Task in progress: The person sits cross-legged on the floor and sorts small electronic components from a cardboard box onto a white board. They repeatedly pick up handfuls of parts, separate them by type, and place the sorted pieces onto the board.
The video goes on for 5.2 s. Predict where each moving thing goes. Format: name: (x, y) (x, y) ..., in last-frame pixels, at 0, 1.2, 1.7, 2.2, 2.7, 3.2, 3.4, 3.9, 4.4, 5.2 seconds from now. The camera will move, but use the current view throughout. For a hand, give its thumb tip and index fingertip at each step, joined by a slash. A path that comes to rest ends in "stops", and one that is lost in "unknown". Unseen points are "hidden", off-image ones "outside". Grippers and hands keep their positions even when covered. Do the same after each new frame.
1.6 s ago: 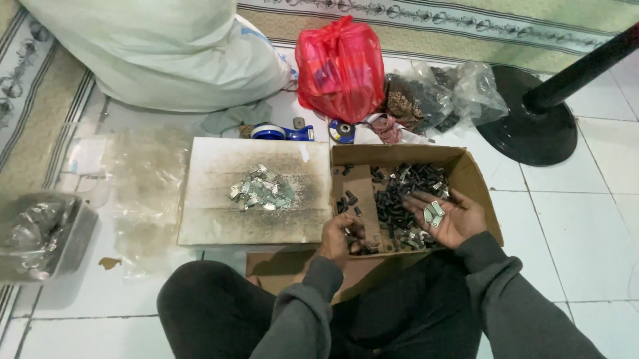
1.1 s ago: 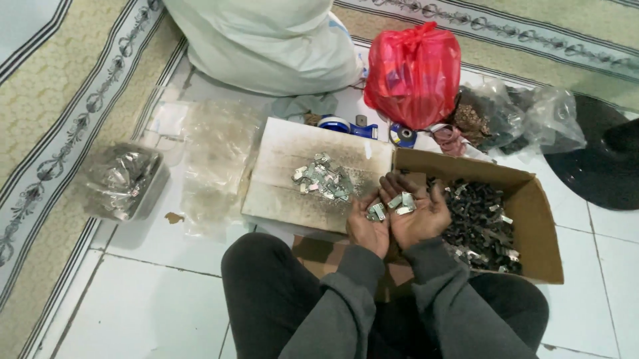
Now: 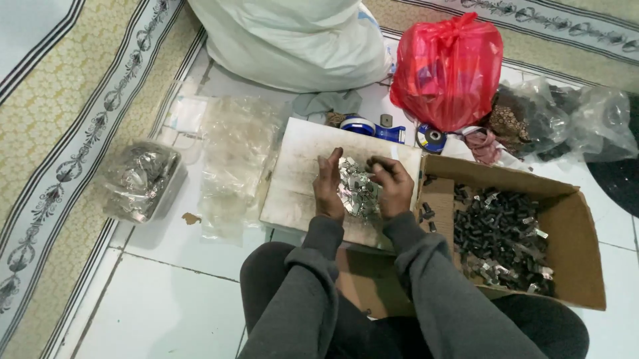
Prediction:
left hand: (316, 160)/(337, 147) (454, 233)/(456, 219) (464, 259)/(466, 254) (466, 255)/(466, 253) (462, 259)/(459, 255) (459, 260)/(463, 252) (463, 257)/(462, 254) (466, 257)/(462, 255) (467, 257)/(467, 245) (460, 252)/(462, 247)
right hand: (376, 166)/(375, 157) (485, 212)/(498, 201) (494, 276)/(498, 266) (492, 281)/(498, 275) (490, 277)/(491, 272) (507, 253)/(514, 239) (523, 257)/(515, 251) (485, 291)/(486, 270) (493, 254)/(498, 253) (481, 265)/(481, 262)

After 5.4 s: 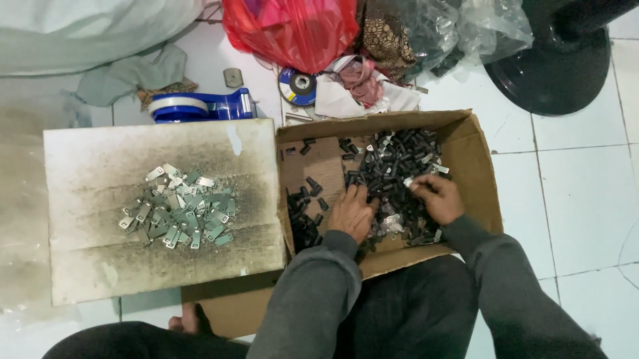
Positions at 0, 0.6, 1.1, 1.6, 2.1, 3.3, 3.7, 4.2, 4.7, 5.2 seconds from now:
handful of silver metal tabs: (408, 182) hidden hidden hidden hidden (351, 195) (242, 201) hidden hidden hidden
silver metal tab: hidden hidden hidden hidden hidden (321, 198) (219, 193) hidden hidden hidden
left hand: (369, 205)/(369, 207) (379, 214)/(371, 212) (379, 208)/(373, 212) (382, 213)/(385, 197) (403, 208)/(400, 211) (311, 190)/(308, 183) (218, 194)/(214, 185) (171, 197)/(177, 180) (327, 227)/(332, 213) (384, 235)/(383, 235)
right hand: (415, 187)/(412, 184) (413, 202)/(418, 205) (397, 241)/(402, 220) (395, 232)/(400, 226) (394, 217)/(401, 215) (400, 147)/(339, 173) (247, 149)/(228, 173) (180, 142)/(201, 159) (383, 184)/(389, 178) (406, 244)/(402, 228)

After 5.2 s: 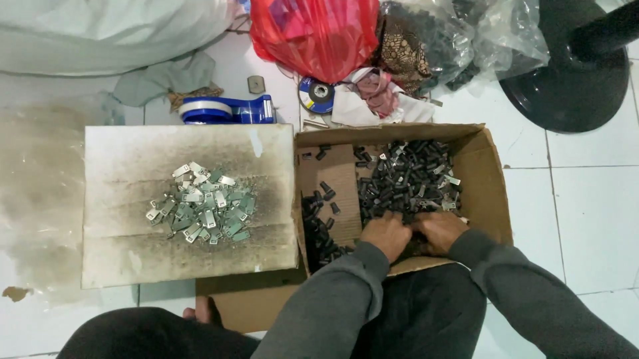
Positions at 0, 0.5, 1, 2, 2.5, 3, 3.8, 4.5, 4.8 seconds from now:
handful of silver metal tabs: hidden hidden hidden (460, 194) hidden hidden hidden hidden (465, 220)
left hand: (398, 237)/(397, 237) (403, 233)/(396, 239) (393, 236)/(398, 212) (405, 218)/(399, 212) (395, 212)/(387, 181) (402, 233)/(398, 234) (413, 240)/(405, 245) (414, 225)/(410, 226) (408, 210)/(408, 211)
right hand: (419, 248)/(415, 232) (413, 253)/(422, 244) (425, 240)/(433, 231) (461, 198)/(457, 191) (421, 236)/(426, 227) (419, 234)/(424, 231) (436, 233)/(439, 228) (446, 217)/(451, 218) (455, 212)/(464, 209)

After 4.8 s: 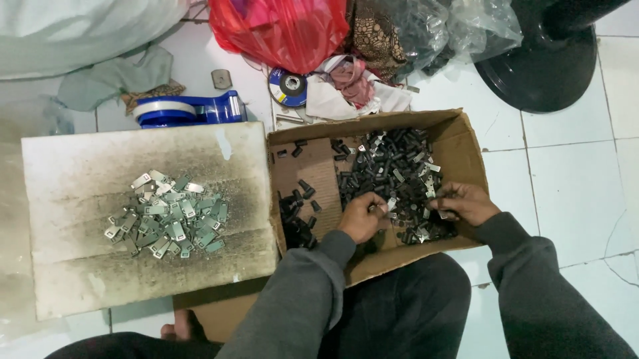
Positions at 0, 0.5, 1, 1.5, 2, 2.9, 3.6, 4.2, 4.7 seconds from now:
handful of silver metal tabs: (442, 212) (438, 207) (433, 201) (399, 199) (293, 208) hidden hidden hidden hidden
silver metal tab: (391, 203) (386, 194) (371, 201) (351, 209) hidden hidden hidden hidden hidden
left hand: (385, 205)/(385, 207) (383, 200)/(384, 200) (386, 195)/(389, 197) (367, 185)/(375, 188) (236, 196)/(260, 199) (274, 219)/(273, 195) (366, 227)/(364, 224) (366, 235)/(362, 213) (366, 228)/(363, 219)
right hand: (432, 204)/(441, 201) (428, 201)/(432, 199) (422, 184)/(416, 186) (399, 167)/(382, 182) (288, 169)/(271, 186) (376, 130)/(360, 145) (380, 220)/(371, 211) (406, 189)/(410, 181) (433, 171)/(429, 178)

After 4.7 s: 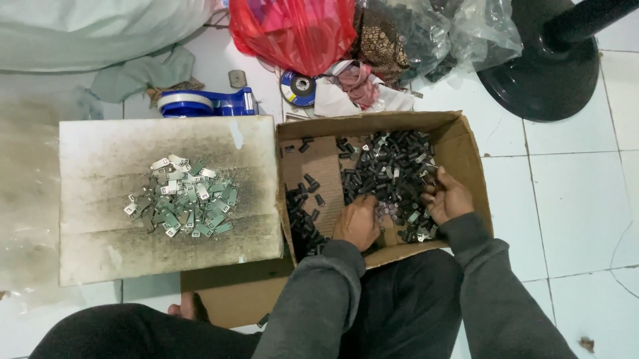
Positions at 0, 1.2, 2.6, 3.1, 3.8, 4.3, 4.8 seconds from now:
left hand: (374, 218)/(372, 210) (375, 227)/(370, 214) (373, 233)/(371, 228) (374, 202)/(375, 209) (363, 197)/(369, 213) (367, 207)/(364, 198) (368, 210)/(366, 204)
right hand: (439, 168)/(436, 174) (405, 179)/(413, 184) (395, 180)/(397, 176) (378, 215)/(377, 213) (410, 168)/(405, 177) (385, 204)/(386, 197) (386, 198)/(387, 193)

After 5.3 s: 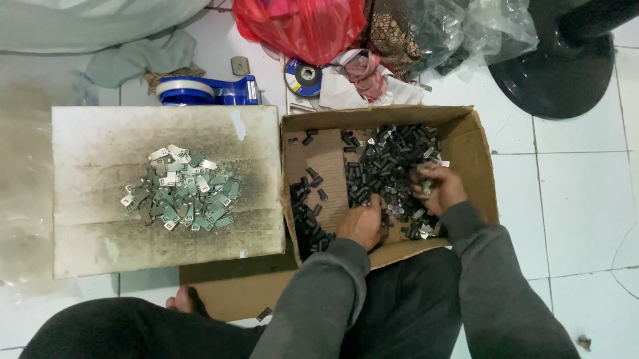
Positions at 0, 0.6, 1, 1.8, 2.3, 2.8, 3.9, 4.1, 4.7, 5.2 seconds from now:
handful of silver metal tabs: (426, 186) hidden hidden (418, 184) (287, 180) hidden hidden hidden hidden hidden
left hand: (379, 227)/(376, 202) (375, 218)/(365, 191) (374, 218)/(361, 191) (359, 172)/(375, 164) (211, 165)/(249, 170) (50, 192)/(135, 158) (374, 203)/(367, 191) (384, 206)/(382, 173) (392, 236)/(377, 227) (382, 199)/(378, 203)
right hand: (424, 171)/(423, 171) (400, 165)/(406, 164) (373, 162)/(379, 154) (430, 170)/(416, 174) (287, 192)/(268, 162) (226, 194)/(205, 154) (416, 183)/(414, 170) (392, 188)/(385, 179) (413, 188)/(414, 178) (388, 211)/(392, 191)

